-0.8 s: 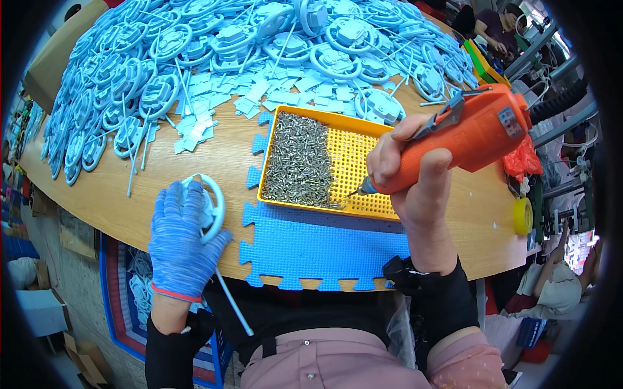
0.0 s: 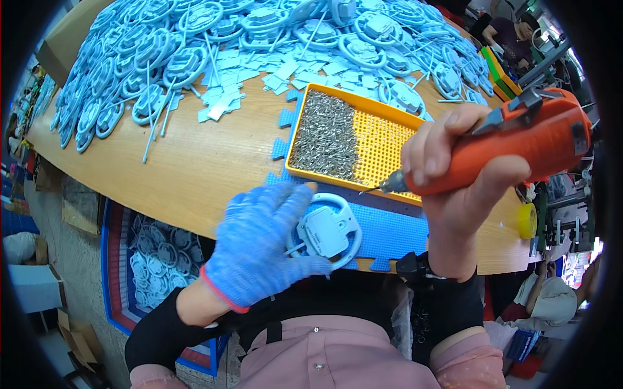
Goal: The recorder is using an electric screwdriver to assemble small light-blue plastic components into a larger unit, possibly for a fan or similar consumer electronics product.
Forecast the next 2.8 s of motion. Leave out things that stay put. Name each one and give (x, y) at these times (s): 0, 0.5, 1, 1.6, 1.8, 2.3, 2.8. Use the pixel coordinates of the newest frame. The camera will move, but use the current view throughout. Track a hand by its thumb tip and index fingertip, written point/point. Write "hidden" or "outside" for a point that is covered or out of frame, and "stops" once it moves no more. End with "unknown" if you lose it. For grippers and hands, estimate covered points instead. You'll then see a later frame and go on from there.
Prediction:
orange electric screwdriver: (494, 148) (469, 198) (472, 191) (539, 145) (535, 145) (532, 144) (535, 164)
light-blue plastic ring assembly: (325, 231) (325, 232) (338, 229) hidden hidden hidden hidden
light-blue plastic ring assembly: (342, 9) (342, 9) (342, 9) (342, 9) (342, 9) (341, 21) (256, 29)
left hand: (321, 263)/(308, 186) (342, 257)/(324, 203) (352, 245)/(340, 193) (261, 145)/(254, 72) (311, 20)/outside (334, 14)/(315, 12) (234, 44)/(233, 47)
right hand: (531, 179)/(447, 117) (509, 252)/(415, 176) (423, 256)/(378, 192) (538, 160)/(502, 131) (538, 159)/(509, 133) (529, 157)/(504, 128) (533, 174)/(507, 145)

